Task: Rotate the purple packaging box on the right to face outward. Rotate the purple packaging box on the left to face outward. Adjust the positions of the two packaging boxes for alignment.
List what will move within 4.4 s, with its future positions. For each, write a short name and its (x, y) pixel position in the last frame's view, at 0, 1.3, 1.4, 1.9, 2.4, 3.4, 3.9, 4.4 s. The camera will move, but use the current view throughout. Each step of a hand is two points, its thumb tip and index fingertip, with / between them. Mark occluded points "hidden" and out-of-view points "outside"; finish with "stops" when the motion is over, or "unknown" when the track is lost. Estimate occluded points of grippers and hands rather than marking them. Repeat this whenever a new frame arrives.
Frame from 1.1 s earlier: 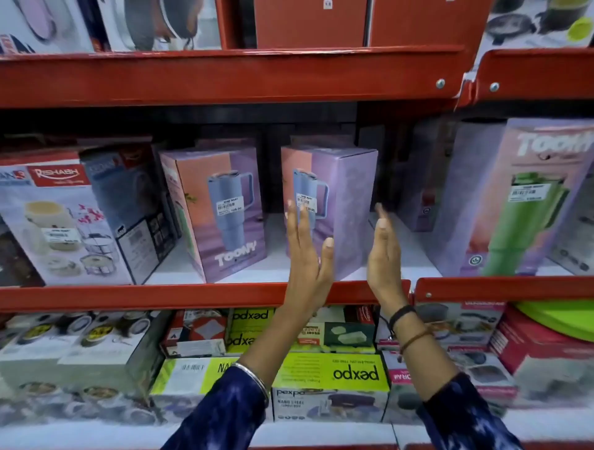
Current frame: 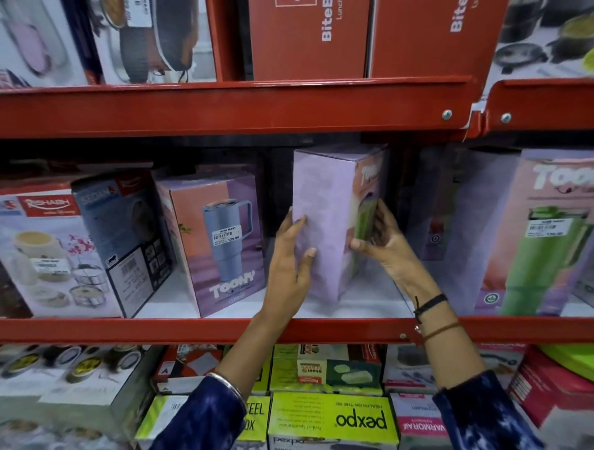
purple Toony tumbler box: (337, 221) (334, 239) stops
purple Toony tumbler box: (214, 241) (214, 241) (214, 241) (214, 241) (206, 241) (191, 226) (212, 239) (200, 242)
left hand: (313, 247)/(304, 216) (253, 265)/(249, 238) (223, 265)/(226, 243) (168, 241)/(165, 222) (134, 227)/(172, 222) (89, 226)/(154, 212) (114, 244)/(162, 226) (110, 255)/(154, 227)
right hand: (349, 246)/(372, 202) (329, 259)/(339, 239) (288, 261)/(300, 237) (181, 274)/(222, 242) (202, 274)/(219, 249) (210, 252)/(237, 213) (240, 265)/(252, 237) (260, 252)/(252, 251)

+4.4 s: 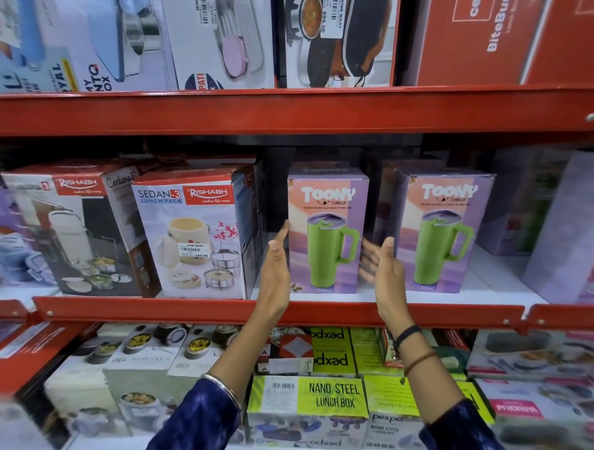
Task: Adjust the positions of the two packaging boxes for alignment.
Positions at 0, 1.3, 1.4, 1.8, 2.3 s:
purple Toony tumbler box: (442, 231) (442, 231) (442, 231) (439, 235) (452, 241)
left hand: (279, 238)/(292, 216) (406, 234)/(396, 219) (400, 233)/(393, 219) (417, 240)/(406, 222) (428, 256)/(413, 234)
right hand: (385, 241)/(360, 241) (516, 243)/(499, 232) (514, 238)/(498, 230) (522, 244)/(476, 240) (552, 261)/(493, 253)

